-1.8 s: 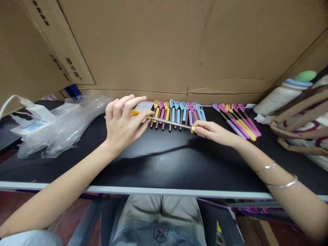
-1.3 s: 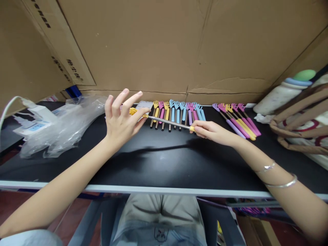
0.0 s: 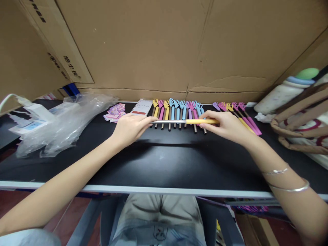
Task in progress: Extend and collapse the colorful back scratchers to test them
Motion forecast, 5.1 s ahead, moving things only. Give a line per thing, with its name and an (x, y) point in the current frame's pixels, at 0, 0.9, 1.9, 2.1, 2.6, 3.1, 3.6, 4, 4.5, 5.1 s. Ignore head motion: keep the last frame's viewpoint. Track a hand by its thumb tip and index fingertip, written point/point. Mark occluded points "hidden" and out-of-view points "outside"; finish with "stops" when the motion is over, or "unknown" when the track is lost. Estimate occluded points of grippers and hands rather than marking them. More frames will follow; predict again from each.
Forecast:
yellow telescopic back scratcher: (175, 122) (172, 128) (169, 125) (170, 123) (168, 120) (168, 124) (166, 119) (166, 122) (166, 120) (166, 124)
left hand: (151, 124)/(155, 120) (148, 125)/(155, 123) (145, 123)/(151, 121) (147, 124)/(151, 121) (144, 120)/(149, 117) (146, 123)/(150, 120) (144, 120)/(149, 116) (145, 123)/(149, 119) (146, 121)/(149, 117) (146, 123)/(151, 119)
right hand: (199, 126)/(199, 124) (196, 130)/(195, 137) (196, 124)/(197, 132) (197, 121)/(199, 127) (199, 122)/(203, 124) (198, 121)/(204, 130) (199, 123)/(200, 126) (197, 126)/(196, 134) (199, 123)/(201, 129) (197, 127)/(200, 132)

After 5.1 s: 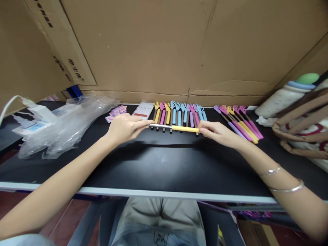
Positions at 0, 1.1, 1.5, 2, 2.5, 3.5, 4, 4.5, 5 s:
yellow telescopic back scratcher: (167, 127) (167, 123) (167, 126) (168, 124) (167, 125) (168, 128) (170, 132) (170, 135) (170, 135)
left hand: (147, 125)/(153, 122) (148, 123)/(151, 120) (148, 125)/(152, 122) (150, 125)/(153, 121) (149, 126)/(150, 123) (153, 128)/(154, 126) (157, 131)/(158, 129) stops
right hand: (198, 130)/(202, 135) (200, 126)/(200, 132) (199, 127)/(202, 137) (204, 120)/(205, 134) (198, 128)/(200, 133) (196, 129)/(200, 137) (191, 138)/(195, 137) (189, 139)/(191, 142) (188, 136)/(190, 144)

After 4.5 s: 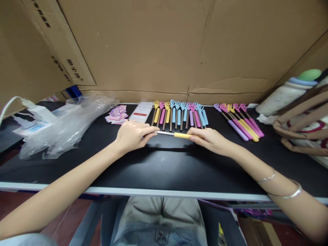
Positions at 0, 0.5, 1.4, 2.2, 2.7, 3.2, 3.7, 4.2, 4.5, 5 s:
left hand: (156, 133)/(157, 130) (157, 133)/(157, 129) (158, 132)/(157, 131) (159, 135)/(157, 132) (159, 135)/(158, 132) (159, 136)/(158, 133) stops

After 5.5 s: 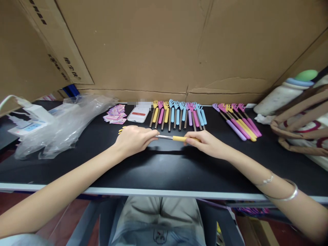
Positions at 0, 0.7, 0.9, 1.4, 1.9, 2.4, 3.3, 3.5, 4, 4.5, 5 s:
yellow telescopic back scratcher: (167, 137) (165, 130) (165, 131) (164, 132) (163, 133) (163, 136) (163, 129) (163, 130) (162, 134) (162, 137) (161, 131)
left hand: (157, 136)/(153, 136) (156, 132)/(154, 130) (156, 132)/(154, 131) (155, 132)/(153, 131) (155, 132)/(150, 131) (155, 131)/(155, 132) (156, 130)/(155, 128) (156, 130)/(154, 129) (156, 132)/(149, 133) (159, 134)/(151, 136) (157, 132)/(150, 131)
right hand: (184, 140)/(185, 146) (189, 134)/(190, 132) (189, 135)/(189, 133) (186, 137)/(188, 136) (186, 139)/(186, 138) (187, 138)/(189, 143) (189, 133)/(190, 130) (189, 134)/(190, 132) (186, 136)/(190, 137) (185, 137)/(193, 140) (188, 135)/(189, 135)

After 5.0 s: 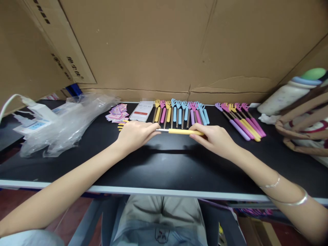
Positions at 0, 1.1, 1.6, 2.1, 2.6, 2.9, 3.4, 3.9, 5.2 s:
left hand: (160, 131)/(153, 131) (160, 136)/(151, 136) (162, 136)/(151, 136) (163, 133)/(155, 131) (161, 133)/(159, 132) (161, 133)/(160, 133) (161, 134)/(161, 134) (161, 135)/(162, 137) (162, 132)/(160, 132)
right hand: (191, 135)/(192, 135) (191, 139)/(190, 148) (192, 138)/(192, 149) (193, 134)/(194, 137) (191, 136)/(193, 137) (191, 136)/(193, 137) (190, 137)/(192, 135) (191, 136)/(192, 134) (189, 134)/(188, 138)

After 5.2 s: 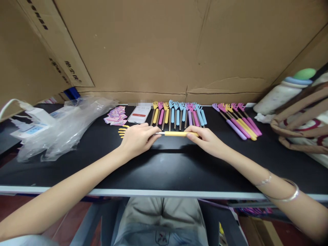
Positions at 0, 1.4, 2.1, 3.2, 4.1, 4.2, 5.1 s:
yellow telescopic back scratcher: (162, 133) (170, 124) (170, 125) (173, 127) (172, 139) stops
left hand: (160, 133)/(158, 133) (146, 121)/(146, 121) (148, 125)/(147, 123) (150, 130)/(147, 122) (149, 145)/(149, 137) (148, 146)/(149, 138) (145, 145)/(145, 137)
right hand: (186, 134)/(186, 139) (197, 126)/(196, 130) (197, 127)/(197, 131) (194, 132)/(196, 130) (192, 143)/(194, 141) stops

